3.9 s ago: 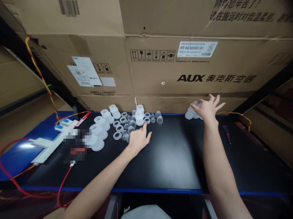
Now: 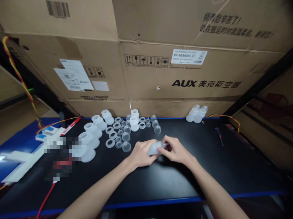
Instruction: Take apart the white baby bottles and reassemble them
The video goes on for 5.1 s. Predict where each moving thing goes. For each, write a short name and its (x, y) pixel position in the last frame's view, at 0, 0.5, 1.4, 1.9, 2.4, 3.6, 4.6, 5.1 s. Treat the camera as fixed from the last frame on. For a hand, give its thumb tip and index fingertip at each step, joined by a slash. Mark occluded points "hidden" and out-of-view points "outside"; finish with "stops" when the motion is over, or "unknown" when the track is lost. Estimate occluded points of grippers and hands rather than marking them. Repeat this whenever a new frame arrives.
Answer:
white baby bottle body: (154, 148) (153, 147) (136, 130) stops
white screw ring: (161, 146) (160, 143) (163, 137) (160, 138) (155, 148) (149, 136) (142, 131) (142, 131)
clear silicone nipple: (166, 146) (164, 142) (167, 137) (163, 137) (158, 147) (162, 138) (149, 129) (148, 129)
left hand: (158, 151)/(157, 142) (158, 152)/(157, 140) (140, 131)/(135, 126) (137, 132)/(130, 123) (158, 151)/(158, 143) (152, 147)/(151, 139) stops
right hand: (159, 148)/(163, 147) (161, 149)/(160, 140) (163, 141)/(163, 133) (161, 140)/(160, 134) (155, 148)/(155, 144) (164, 137)/(164, 137) (152, 127)/(152, 127) (150, 126)/(150, 127)

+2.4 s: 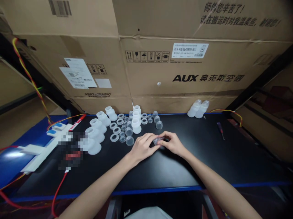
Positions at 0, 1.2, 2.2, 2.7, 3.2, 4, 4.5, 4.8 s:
white baby bottle body: (194, 110) (194, 110) (194, 110) (194, 110) (182, 119) (155, 140) (155, 153) (150, 145)
clear dome bottle cap: (199, 102) (199, 102) (199, 102) (199, 102) (187, 111) (161, 132) (174, 121) (163, 133)
white screw ring: (157, 141) (151, 131) (144, 126) stops
white screw ring: hidden hidden hidden hidden hidden (159, 135) (161, 142) (154, 134)
clear silicone nipple: (160, 140) (164, 132) (152, 124) stops
clear silicone nipple: hidden hidden hidden hidden hidden hidden (164, 137) (155, 129)
left hand: (160, 143)/(160, 136) (154, 141)/(153, 134) (155, 138)/(153, 133) (154, 139)/(154, 135) (154, 139)/(153, 134) (161, 144)/(158, 133) (161, 145)/(163, 143) (153, 135)/(156, 135)
right hand: (157, 141)/(157, 138) (166, 131)/(166, 131) (154, 122)/(154, 122) (152, 121)/(152, 122) (188, 104)/(195, 98) (160, 136)/(160, 129) (176, 119)/(177, 115) (161, 134)/(162, 129)

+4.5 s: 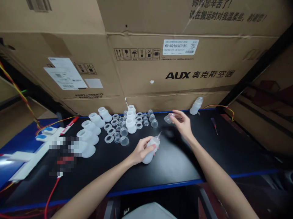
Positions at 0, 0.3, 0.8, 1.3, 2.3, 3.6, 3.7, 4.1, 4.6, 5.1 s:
white baby bottle body: (150, 152) (146, 145) (149, 149) (149, 143) (151, 142) (149, 143) (149, 143) (144, 143) (149, 149) (148, 148)
clear dome bottle cap: (169, 119) (158, 131) (154, 128) stops
white screw ring: (156, 141) (149, 133) (154, 141) (154, 141) (154, 138) (152, 140) (153, 140) (148, 140) (152, 147) (152, 147)
clear silicone nipple: (159, 136) (150, 128) (157, 136) (158, 139) (160, 135) (156, 138) (157, 138) (168, 128) (151, 128) (149, 127)
left hand: (156, 144)/(159, 142) (147, 134)/(151, 134) (158, 143)/(151, 142) (159, 146)/(154, 141) (162, 146)/(155, 145) (156, 145)/(154, 138) (157, 145)/(154, 141) (151, 141)/(152, 142) (158, 155)/(153, 145) (159, 155)/(154, 146)
right hand: (170, 117)/(171, 113) (157, 133)/(157, 127) (160, 129)/(160, 135) (155, 137)/(163, 142) (159, 132)/(163, 139) (155, 139)/(158, 144) (156, 138)/(157, 143) (169, 126)/(166, 131) (151, 130)/(151, 127) (151, 127)/(150, 125)

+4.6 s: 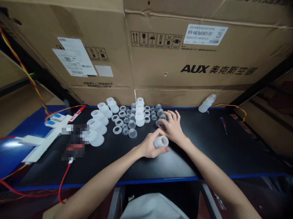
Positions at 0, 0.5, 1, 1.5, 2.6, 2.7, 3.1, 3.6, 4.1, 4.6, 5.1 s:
white baby bottle body: (159, 143) (159, 143) (159, 142) (156, 135) (137, 124) (138, 125) stops
white baby bottle body: (206, 106) (206, 106) (206, 106) (206, 106) (206, 106) (206, 106) (206, 106) (206, 106) (205, 106) (191, 104) (176, 105)
clear dome bottle cap: (212, 97) (212, 97) (212, 97) (212, 97) (212, 97) (212, 97) (212, 97) (212, 97) (211, 98) (196, 97) (178, 97)
white screw ring: (164, 141) (164, 141) (165, 141) (161, 133) (151, 131) (150, 131) (147, 126) stops
white screw ring: hidden hidden hidden hidden hidden hidden hidden hidden (209, 101) (194, 100) (177, 100)
left hand: (168, 150)/(163, 139) (169, 150)/(164, 141) (169, 150)/(164, 141) (163, 141)/(157, 130) (142, 128)/(140, 120) (143, 129)/(140, 122) (141, 129)/(139, 118) (151, 135)/(155, 134) (163, 144)/(164, 145) stops
right hand: (159, 124)/(159, 121) (158, 121)/(158, 119) (156, 121)/(157, 119) (156, 136)/(159, 130) (153, 134)/(151, 132) (151, 134)/(149, 132) (149, 138)/(147, 128) (164, 123)/(163, 114) (199, 109)/(220, 106) (188, 108)/(202, 100) (176, 112)/(188, 101)

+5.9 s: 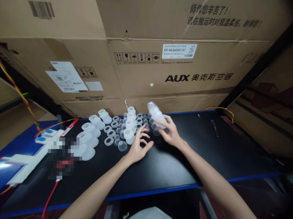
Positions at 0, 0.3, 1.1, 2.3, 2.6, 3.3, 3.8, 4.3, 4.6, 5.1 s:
white baby bottle body: (158, 119) (139, 140) (146, 168) (149, 146) (147, 153) (150, 154) (151, 154) (149, 148) (147, 148) (142, 154)
clear dome bottle cap: (152, 107) (149, 143) (186, 120) (162, 134) stops
white screw ring: (154, 111) (146, 142) (158, 159) (154, 144) (154, 147) (156, 152) (157, 153) (154, 146) (154, 145) (147, 145)
clear silicone nipple: hidden hidden (164, 156) (158, 142) (157, 144) (150, 135) (149, 133) (146, 134) stops
left hand: (150, 142)/(146, 127) (148, 144)/(146, 136) (155, 164)/(158, 161) (157, 151)/(156, 143) (152, 150)/(155, 150) (157, 164)/(155, 156) (158, 164)/(156, 157) (157, 155)/(153, 148) (156, 154)/(154, 145) (150, 154)/(153, 151)
right hand: (159, 128)/(156, 121) (151, 153)/(151, 139) (188, 114)/(182, 116) (153, 141)/(162, 146) (153, 144)/(161, 149) (152, 137)/(153, 133) (150, 135)/(151, 131) (153, 138)/(152, 139) (149, 148)/(150, 141) (153, 148)/(144, 141)

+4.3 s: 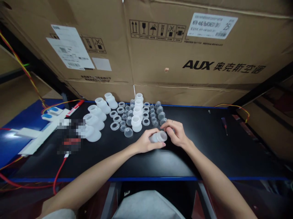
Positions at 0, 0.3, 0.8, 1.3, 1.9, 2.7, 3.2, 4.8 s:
white baby bottle body: (157, 138) (155, 137) (150, 143) (148, 154) (136, 139) (133, 133) stops
clear dome bottle cap: (172, 126) (172, 126) (172, 126) (172, 126) (172, 126) (161, 119) (162, 118) (163, 128)
white screw ring: (163, 136) (162, 135) (157, 135) (173, 128) (147, 130) stops
left hand: (165, 146)/(161, 139) (164, 144)/(162, 136) (159, 144)/(161, 141) (155, 152)/(162, 155) (139, 144)/(135, 133) (135, 135)/(129, 128) (137, 136)/(128, 126) (142, 149)/(137, 155)
right hand: (163, 129)/(161, 129) (158, 138)/(159, 132) (163, 139)/(156, 131) (180, 135)/(174, 128) (149, 133)/(148, 131) (157, 122)/(156, 122) (156, 124)/(157, 123) (174, 118)/(170, 109)

